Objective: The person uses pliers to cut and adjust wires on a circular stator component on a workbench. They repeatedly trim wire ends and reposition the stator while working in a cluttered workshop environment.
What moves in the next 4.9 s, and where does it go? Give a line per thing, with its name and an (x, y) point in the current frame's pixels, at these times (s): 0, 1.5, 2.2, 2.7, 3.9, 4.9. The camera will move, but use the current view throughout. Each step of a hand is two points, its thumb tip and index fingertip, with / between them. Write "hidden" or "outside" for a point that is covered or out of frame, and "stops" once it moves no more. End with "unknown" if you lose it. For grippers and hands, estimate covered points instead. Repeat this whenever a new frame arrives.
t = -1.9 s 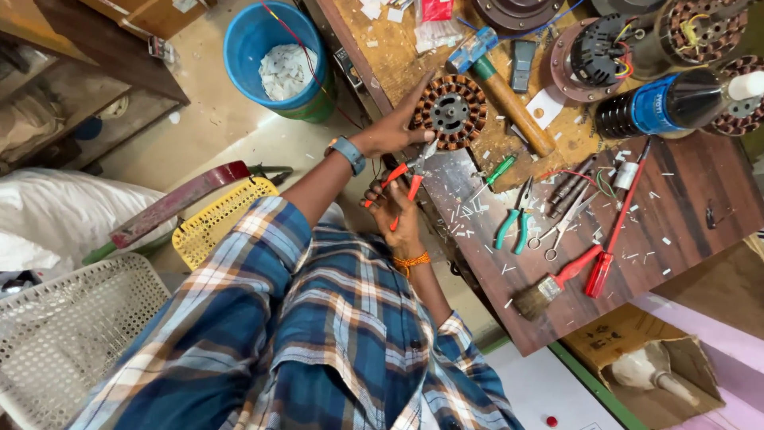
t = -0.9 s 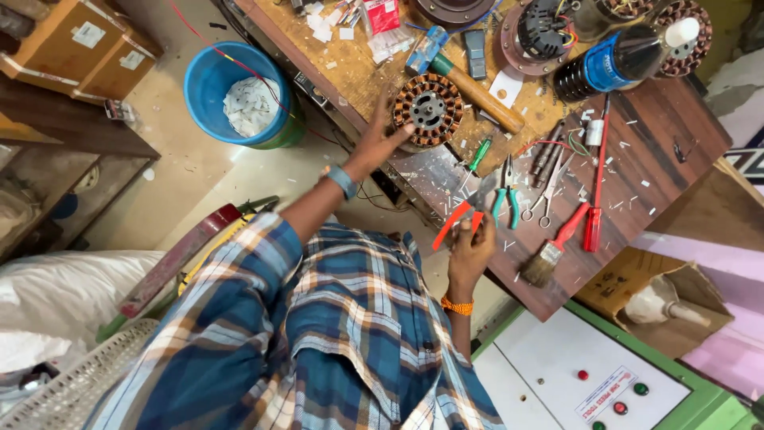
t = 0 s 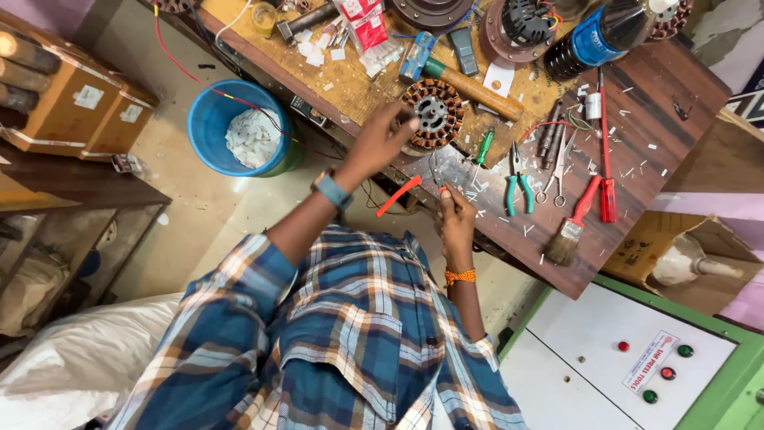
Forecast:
orange-handled wire cutters: (427, 186) (406, 174) (417, 180) (407, 178) (419, 178) (483, 197)
left hand: (415, 123)/(412, 117) (455, 94)/(460, 69) (398, 213)/(388, 212) (413, 126)/(384, 82) (417, 125)/(382, 85) (413, 140)/(384, 110)
right hand: (444, 195)/(443, 182) (420, 180)/(415, 177) (421, 181)/(396, 188) (398, 182)/(390, 184) (406, 186)/(414, 190) (495, 198)/(480, 202)

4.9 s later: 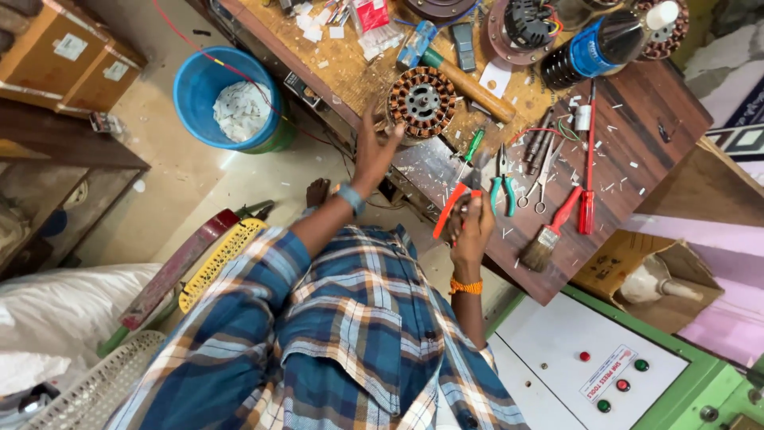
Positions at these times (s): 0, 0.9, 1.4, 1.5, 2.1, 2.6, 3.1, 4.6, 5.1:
orange-handled wire cutters: (467, 195) (457, 236) (456, 234) (456, 237) (455, 198) (422, 176) (412, 163) (413, 161) (418, 166)
left hand: (404, 131)/(379, 97) (416, 140)/(416, 132) (412, 145)/(430, 124) (414, 149)/(428, 125) (426, 190)/(438, 206) (393, 173)/(392, 171) (393, 51)/(399, 77) (440, 70)/(429, 54) (383, 216)/(382, 214)
right hand: (478, 198)/(464, 200) (460, 237)/(451, 237) (455, 235)/(453, 232) (455, 238)/(451, 237) (468, 198)/(450, 205) (436, 188)/(432, 180) (430, 176)/(425, 166) stops

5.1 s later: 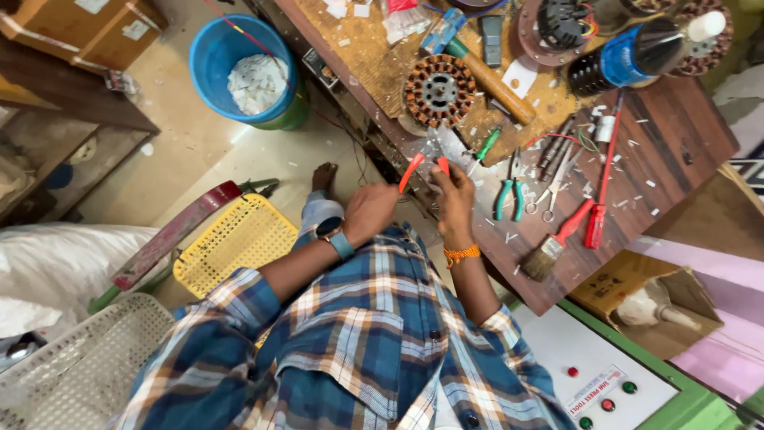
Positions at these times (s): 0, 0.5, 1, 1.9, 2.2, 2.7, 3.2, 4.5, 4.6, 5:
copper-wound circular stator on a stand: (439, 91) (437, 85) (436, 86) (432, 87) (432, 89) (440, 111) (440, 117) (440, 112) (439, 113) (433, 111)
orange-handled wire cutters: (430, 160) (420, 155) (418, 164) (460, 192) (498, 142) (525, 94) stops
teal-handled pliers: (511, 189) (511, 189) (511, 189) (511, 189) (511, 189) (511, 189) (511, 189) (511, 189) (508, 191) (497, 198)
small green screwdriver: (486, 148) (486, 148) (486, 148) (486, 148) (486, 148) (486, 148) (486, 148) (514, 131) (540, 103) (548, 93)
left hand: (389, 206)/(387, 204) (420, 92)/(408, 74) (426, 44)/(424, 35) (419, 44)/(408, 41) (421, 40)/(414, 40) (423, 93)/(414, 70) (435, 122)/(448, 94) (427, 156)/(461, 97) (428, 156)/(459, 98) (431, 118)/(428, 69)
right hand: (436, 169)/(435, 162) (420, 155)/(394, 162) (402, 158)/(386, 152) (453, 178)/(445, 189) (481, 126)/(503, 123) (482, 119)/(479, 111) (501, 224)/(503, 222) (514, 108)/(519, 106) (538, 97)/(538, 100) (483, 191)/(533, 186)

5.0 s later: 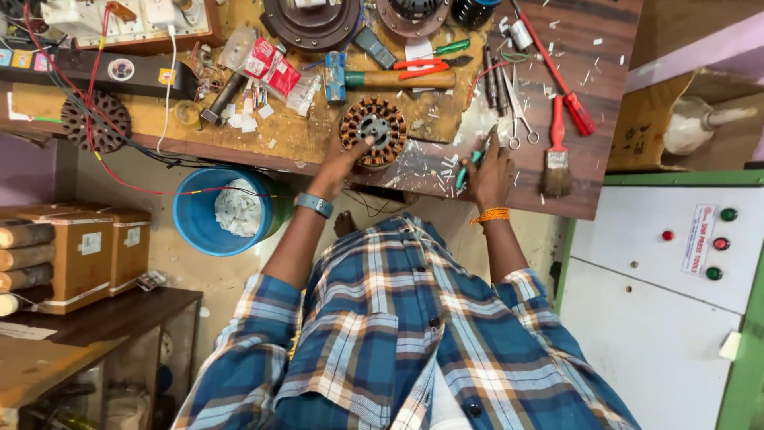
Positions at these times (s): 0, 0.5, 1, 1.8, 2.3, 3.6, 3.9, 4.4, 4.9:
copper-wound circular stator on a stand: (372, 131) (429, 194) (460, 156) (563, 143) (671, 53) (610, 51) stops
teal-handled pliers: (473, 161) (486, 181) (497, 184) stops
red-handled paintbrush: (556, 153) (556, 153) (556, 153) (556, 153) (556, 153) (553, 134) (516, 178) (460, 146) (438, 207)
worn brown cardboard mat: (418, 113) (418, 113) (403, 106) (422, 95) (428, 88) (419, 81) (420, 81) (421, 81) (406, 109)
left hand: (376, 140)/(345, 104) (421, 193)/(407, 151) (410, 130)/(401, 108) (401, 87)/(397, 80) (396, 86)/(389, 83) (408, 66)/(400, 59) (409, 71)/(398, 64) (412, 75)/(400, 65) (332, 156)/(343, 147)
right hand: (461, 158)/(496, 123) (483, 165)/(513, 144) (463, 163)/(487, 145) (571, 152)/(574, 143) (674, 52)/(654, 42) (550, 143)/(575, 108) (528, 177)/(530, 174) (471, 135)/(470, 138) (436, 216)/(446, 209)

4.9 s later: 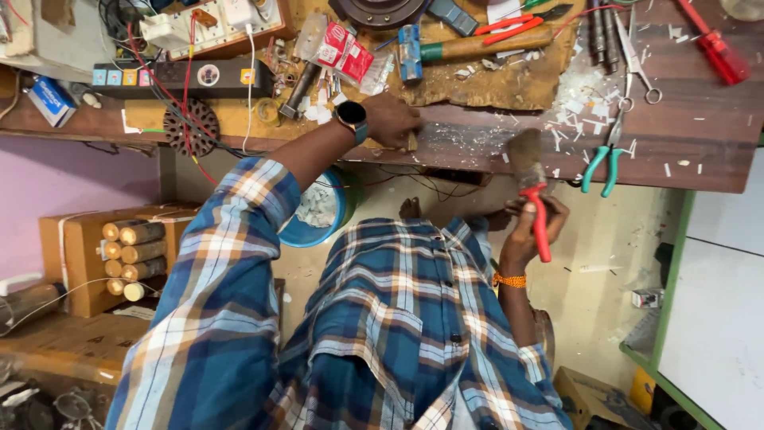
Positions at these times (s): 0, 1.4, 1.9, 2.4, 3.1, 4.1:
red-handled paintbrush: (532, 188) (511, 161) (522, 178) (476, 116) (527, 127) (555, 99)
worn brown cardboard mat: (489, 79) (489, 79) (504, 81) (506, 72) (516, 52) (513, 29)
left hand: (407, 141)/(418, 130) (358, 68)/(375, 68) (487, 109)/(510, 82) (475, 53)/(481, 41) (496, 39)/(495, 33) (488, 26)/(483, 15)
right hand: (529, 198)/(541, 190) (507, 167)/(513, 155) (531, 185)/(533, 172) (499, 102)/(491, 98) (542, 126)/(545, 116) (584, 99)/(576, 86)

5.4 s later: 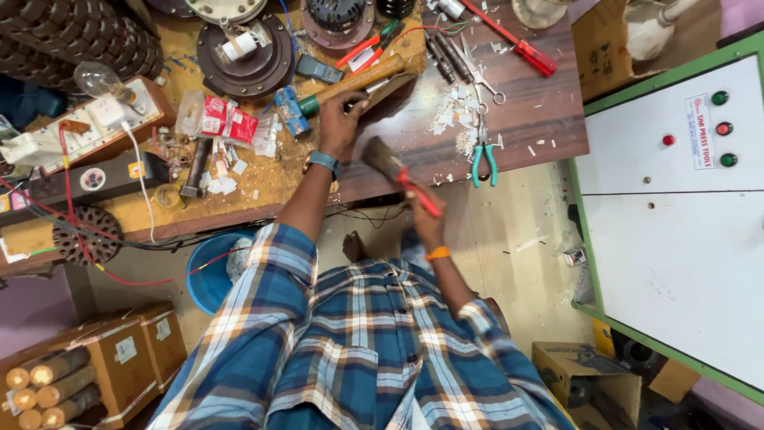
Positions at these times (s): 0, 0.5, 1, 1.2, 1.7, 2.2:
copper-wound circular stator on a stand: (541, 10) (541, 10) (541, 10) (541, 10) (541, 10) outside
red-handled paintbrush: (400, 173) (470, 111) (452, 166) (479, 137) (527, 104) (522, 114)
worn brown cardboard mat: (384, 94) (377, 109) stops
left hand: (371, 95)/(370, 89) (390, 141)/(384, 136) (375, 136)/(373, 124) (372, 135)/(370, 125) (363, 147)/(376, 161) (366, 205)/(377, 210)
right hand: (409, 183)/(411, 170) (480, 111)/(480, 103) (469, 172)/(466, 166) (487, 146)/(486, 140) (572, 108)/(524, 116) outside

